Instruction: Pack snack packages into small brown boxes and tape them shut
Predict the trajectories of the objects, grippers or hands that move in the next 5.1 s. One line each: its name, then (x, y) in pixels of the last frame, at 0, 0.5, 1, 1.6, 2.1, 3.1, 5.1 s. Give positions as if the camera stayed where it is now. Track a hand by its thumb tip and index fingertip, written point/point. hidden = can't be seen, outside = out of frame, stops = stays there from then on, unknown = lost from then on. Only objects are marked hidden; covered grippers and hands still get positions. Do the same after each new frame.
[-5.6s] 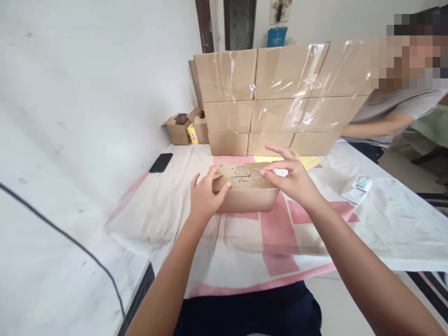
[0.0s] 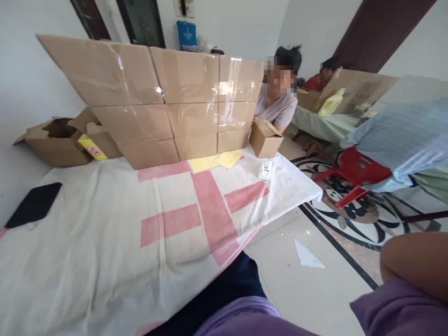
small brown cardboard box: (57, 143) (57, 143) (57, 143) (60, 139) outside (195, 178) (196, 179)
yellow snack package: (92, 147) (92, 147) (92, 147) (90, 142) (28, 136) (210, 202) (188, 178)

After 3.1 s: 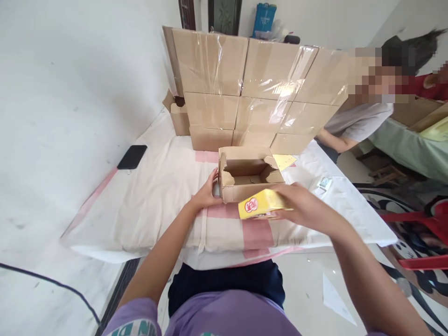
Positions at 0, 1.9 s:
yellow snack package: (262, 204) (240, 173)
right hand: (275, 206)/(269, 194) (277, 160)/(275, 149)

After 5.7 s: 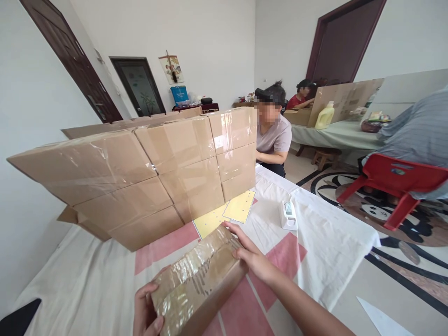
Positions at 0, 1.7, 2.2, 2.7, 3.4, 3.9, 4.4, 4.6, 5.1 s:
right hand: (237, 255)/(224, 225) (233, 247)/(226, 225) (232, 247)/(225, 225) (232, 247)/(225, 226) (236, 253)/(224, 227) (239, 249)/(231, 249) (322, 244)/(315, 244) (311, 216)/(302, 222) (295, 212)/(294, 218)

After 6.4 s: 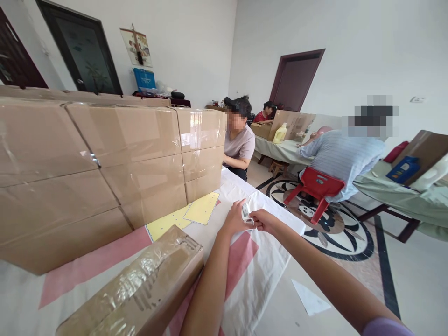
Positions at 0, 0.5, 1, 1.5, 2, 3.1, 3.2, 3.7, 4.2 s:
left hand: (255, 227)/(245, 199) (255, 227)/(248, 202) (254, 227)/(247, 201) (251, 226)/(248, 203) (242, 213)/(248, 204) (247, 217)/(248, 205) (247, 217)/(248, 205) stops

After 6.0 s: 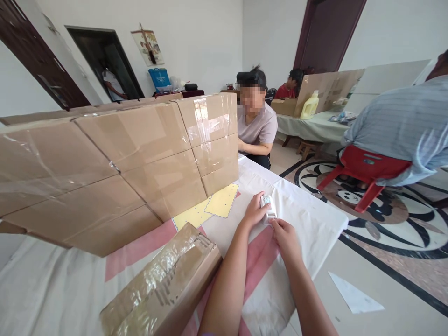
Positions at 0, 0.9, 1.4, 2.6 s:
small brown cardboard box: (165, 282) (165, 282) (165, 282) (159, 294)
piece of clear tape: (270, 221) (251, 271) outside (107, 321)
left hand: (269, 205)/(265, 192) (253, 280)/(257, 270) outside outside/(111, 324)
right hand: (271, 218)/(269, 226) (249, 277)/(244, 280) outside (185, 290)/(172, 266)

